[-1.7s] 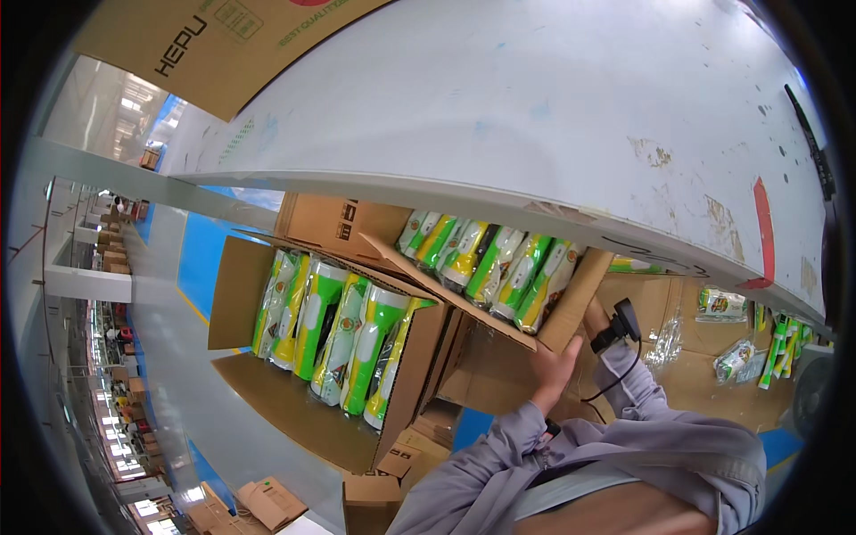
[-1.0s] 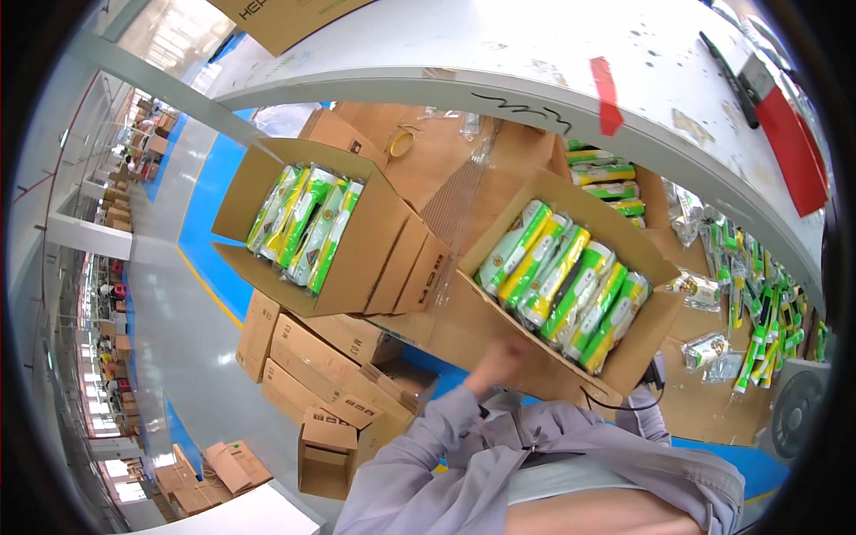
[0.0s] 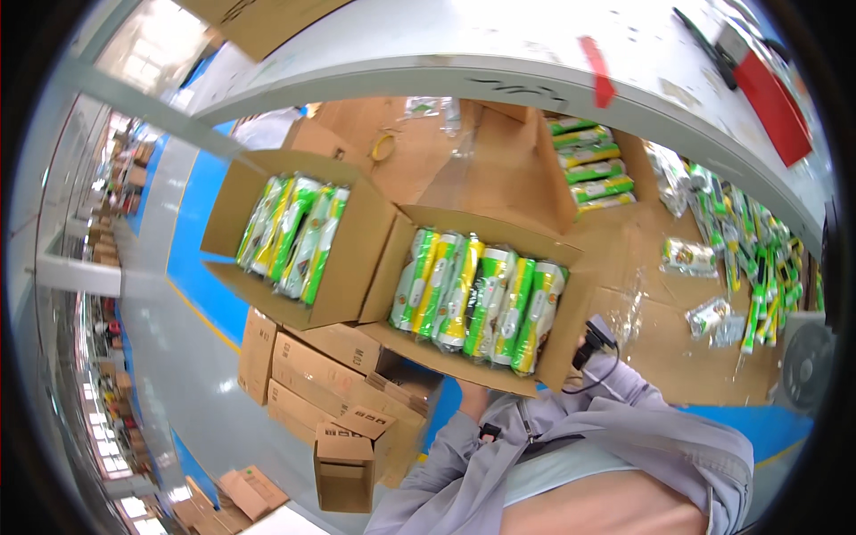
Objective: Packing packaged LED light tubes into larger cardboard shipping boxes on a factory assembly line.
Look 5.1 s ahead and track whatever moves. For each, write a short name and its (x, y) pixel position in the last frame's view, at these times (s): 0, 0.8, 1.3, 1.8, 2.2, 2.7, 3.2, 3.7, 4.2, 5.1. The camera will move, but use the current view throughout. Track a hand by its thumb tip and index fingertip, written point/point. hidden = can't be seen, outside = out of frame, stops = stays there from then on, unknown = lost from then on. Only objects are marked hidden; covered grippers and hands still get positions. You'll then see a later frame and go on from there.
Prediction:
open carton filled with packaged lights: (593, 166) (601, 206) (643, 343) (673, 347) (664, 353) (487, 281) (477, 298) (470, 300) stops
open brown cardboard box: (500, 110) (500, 110) (500, 110) (500, 110) (500, 110) (500, 110) (500, 110) hidden hidden (649, 330)
left hand: (490, 362)/(468, 347) (531, 378)/(528, 374) (617, 326)/(605, 319) (654, 329)/(630, 333) (570, 236)/(497, 231) (351, 230)/(324, 242) (350, 251)/(337, 237) (313, 366)/(317, 359) outside/(378, 513) (488, 513)/(485, 509)
right hand: (551, 302)/(552, 289) (627, 278)/(637, 270) (702, 385)/(700, 384) (724, 383)/(716, 390) (795, 417)/(786, 407) (651, 340)/(647, 343) (581, 319)/(581, 361) (622, 190)/(622, 178) (548, 121)/(550, 114) (655, 348)/(657, 342)

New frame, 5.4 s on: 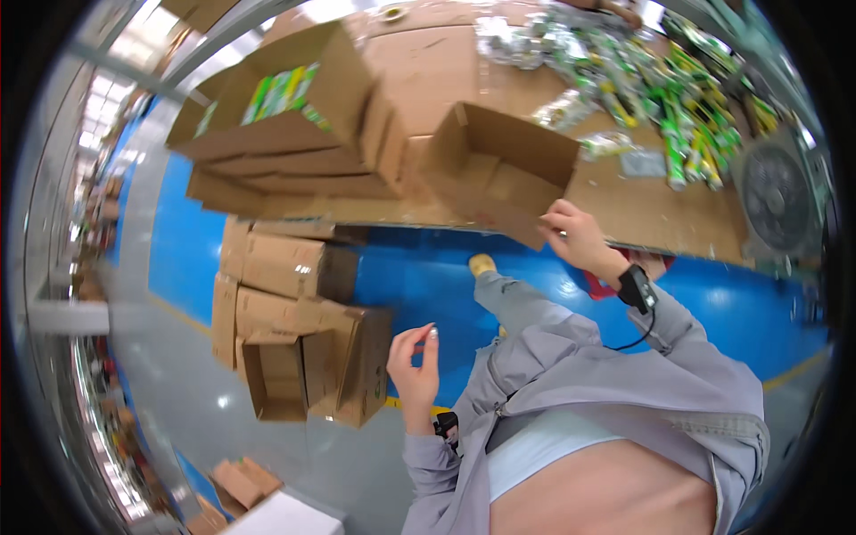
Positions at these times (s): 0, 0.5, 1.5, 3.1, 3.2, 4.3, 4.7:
open brown cardboard box: (502, 171) (557, 193) (554, 181) (619, 178) (620, 179) (613, 182) (616, 175)
green light in plastic bag: hidden hidden (644, 131) (573, 188) (575, 185) (615, 192) (570, 176)
left hand: (431, 332)/(429, 325) (479, 217)/(468, 204) (506, 185)/(486, 174) (558, 191)/(547, 153) (559, 191)/(549, 154) (546, 190)/(542, 178) (554, 190)/(548, 182)
right hand: (547, 229)/(545, 224) (594, 268)/(588, 254) (646, 139)/(644, 129) (571, 193)/(578, 203) (564, 200)/(579, 204) (619, 200)/(630, 215) (566, 184)/(576, 195)

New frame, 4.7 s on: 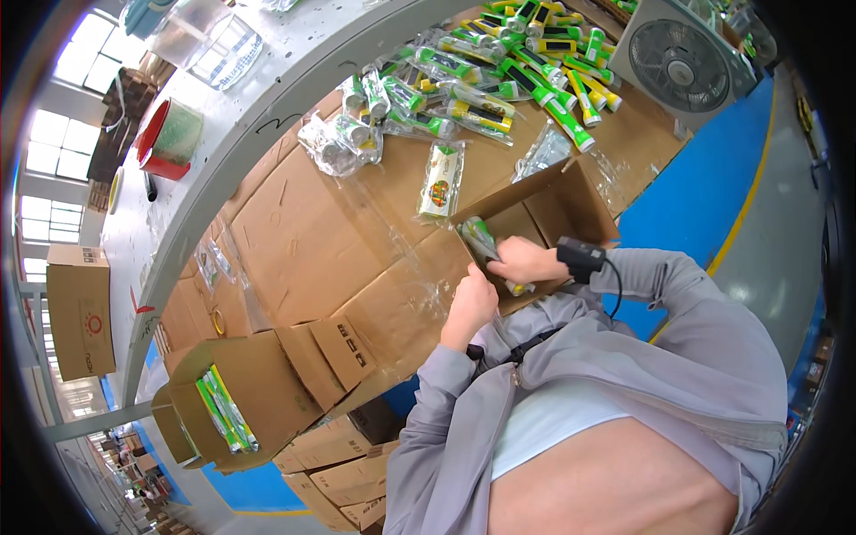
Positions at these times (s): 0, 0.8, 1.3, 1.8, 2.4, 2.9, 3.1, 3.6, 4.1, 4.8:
open brown cardboard box: (532, 234) (523, 227) (441, 310) (444, 327) (498, 251) (510, 255) (508, 256) (507, 252) (457, 287) (424, 286)
green light in plastic bag: (490, 250) (470, 254) (416, 338) (422, 352) (450, 280) (457, 271) (456, 273) (457, 270) (423, 311) (406, 315)
bagged green light with printed card: (440, 181) (440, 181) (438, 188) (425, 184) (514, 230) (491, 273) (491, 277) (490, 263) (442, 300) (419, 302)
left hand: (486, 280)/(475, 273) (483, 285)/(470, 280) (409, 375)/(398, 368) (420, 390)/(407, 382) (453, 307)/(438, 300) (467, 299)/(454, 292) (465, 300)/(452, 292) (474, 301)/(460, 293) (413, 352)/(401, 348) (406, 352)/(397, 354)
right hand: (491, 265)/(506, 260) (482, 286)/(490, 278) (463, 177)/(432, 172) (449, 169)/(430, 164) (533, 202)/(521, 201) (488, 261)/(478, 264) (492, 264)/(480, 266) (477, 262)/(499, 266) (457, 179)/(457, 188) (481, 131)/(488, 122)

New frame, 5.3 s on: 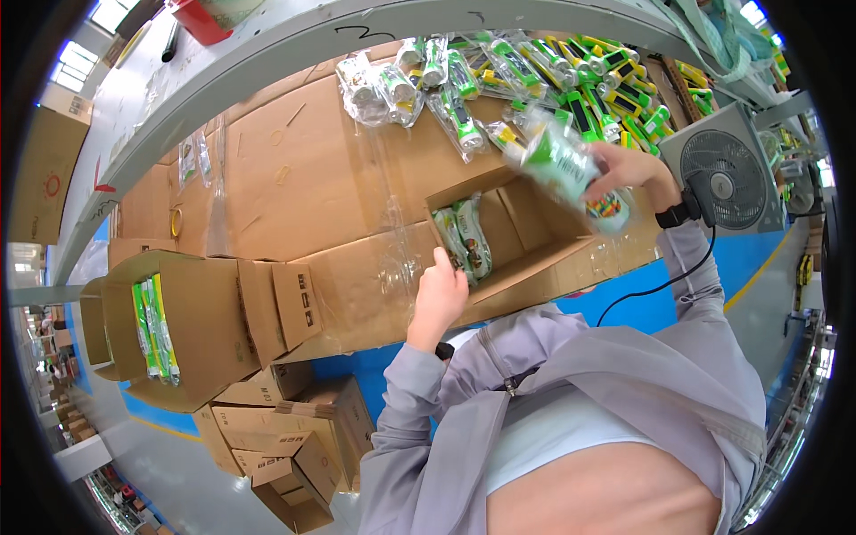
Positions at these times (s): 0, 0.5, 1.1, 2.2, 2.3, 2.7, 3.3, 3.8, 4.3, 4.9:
open brown cardboard box: (508, 233) (528, 248) (528, 240) (407, 325) (408, 323) (411, 316) (454, 286) (467, 284) stops
green light in plastic bag: (452, 243) (485, 241) (468, 244) (384, 325) (385, 321) (377, 318) (413, 291) (413, 286) stops
bagged green light with printed card: (473, 237) (499, 242) (485, 245) (406, 315) (408, 311) (399, 311) (435, 290) (432, 288) stops
yellow light in plastic bag: (572, 174) (526, 238) (503, 238) (419, 312) (421, 309) (417, 305) (458, 285) (452, 288) stops
yellow light in plastic bag: hidden (549, 138) (549, 138) (546, 145) (542, 149) (581, 157) (518, 251) (514, 306) (502, 276) (509, 279)
left hand: (458, 269)/(445, 263) (485, 276)/(476, 264) (476, 277)/(462, 271) (363, 368)/(335, 364) (363, 366)/(332, 361) (360, 359)/(344, 348) (399, 315)/(390, 303) (406, 313)/(398, 296) (413, 316)/(404, 284) (413, 323)/(403, 283)
right hand: (588, 204)/(565, 178) (525, 246)/(535, 233) (505, 250)/(511, 241) (552, 133)/(559, 145) (551, 137)/(570, 153) (602, 143)/(592, 134) (560, 201)/(508, 197) (483, 289)/(492, 310) (482, 268)/(507, 260) (491, 278)/(497, 264)

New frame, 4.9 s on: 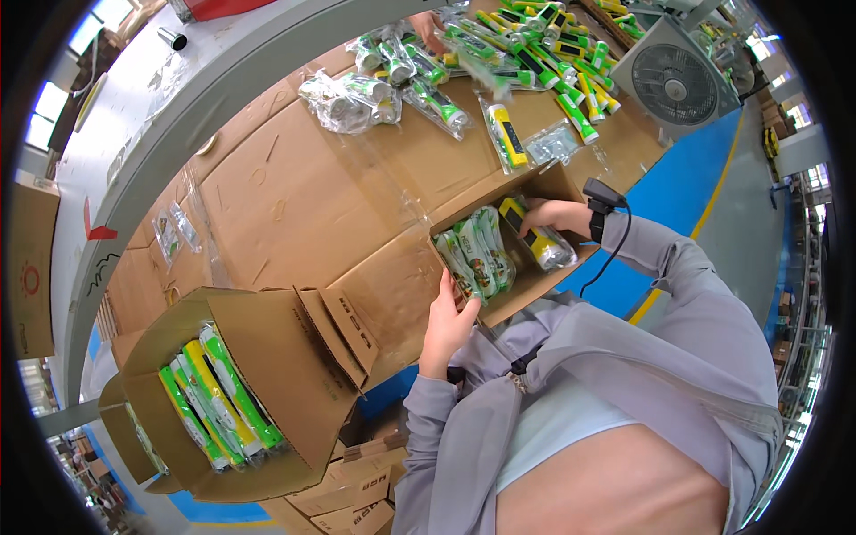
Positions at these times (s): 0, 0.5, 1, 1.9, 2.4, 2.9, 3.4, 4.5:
bagged green light with printed card: (477, 257) (472, 235) (467, 283) (463, 244) (472, 233) (444, 254) (443, 267) (459, 259)
yellow light in plastic bag: (496, 249) (489, 219) (480, 277) (508, 264) (513, 255) (471, 267) (467, 265) (483, 246)
yellow light in plastic bag: (535, 233) (561, 227) (578, 228) (582, 229) (582, 227) (585, 227) (558, 222) (588, 240)
left hand: (478, 299)/(449, 268) (531, 228)/(513, 228) (484, 241)/(463, 242) (497, 253)/(505, 246) (509, 250)/(524, 241) (476, 281)/(486, 278) (473, 307)/(477, 275) (495, 256)/(456, 250)
right hand: (521, 237)/(518, 224) (552, 233)/(542, 217) (572, 223)/(570, 203) (576, 227)/(565, 209) (577, 225)/(565, 205) (579, 228)/(567, 210) (561, 245)/(560, 214) (586, 245)/(585, 232)

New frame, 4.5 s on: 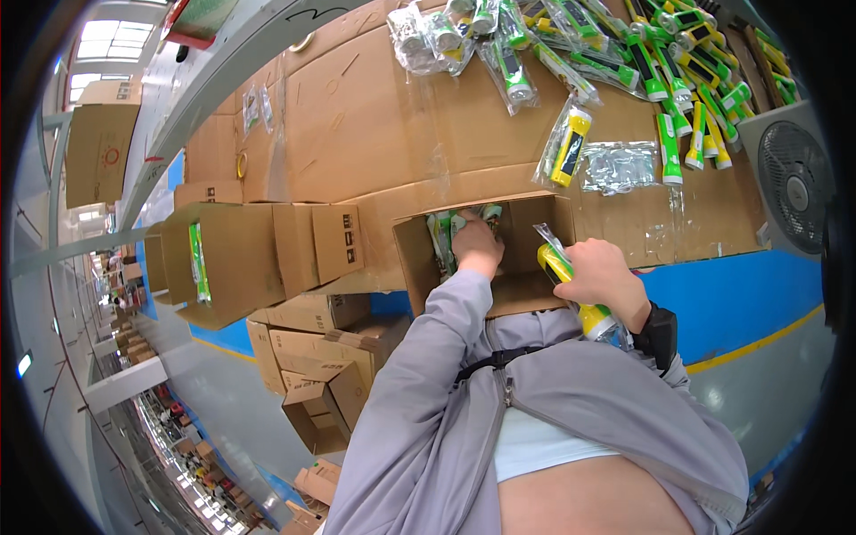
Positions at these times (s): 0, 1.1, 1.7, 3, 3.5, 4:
open brown cardboard box: (484, 254) (484, 254) (484, 254) (510, 248) (511, 247) (497, 242)
bagged green light with printed card: (461, 227) (475, 231) (470, 221) (508, 242) (477, 249) (457, 239)
yellow light in plastic bag: (490, 227) (498, 240) (498, 240) (496, 252) (500, 219) (522, 217)
yellow light in plastic bag: (575, 285) (622, 214) (615, 201) stops
left hand: (498, 241)/(464, 218) (484, 246)/(470, 251) (481, 232)/(472, 234) (451, 281)/(433, 243) (451, 287)/(442, 247) (481, 291)/(480, 262)
right hand: (567, 289)/(580, 274) (623, 216)/(636, 188) (547, 251)/(545, 222) (503, 248)/(541, 232) (472, 242)/(491, 262) (501, 237)/(513, 245)

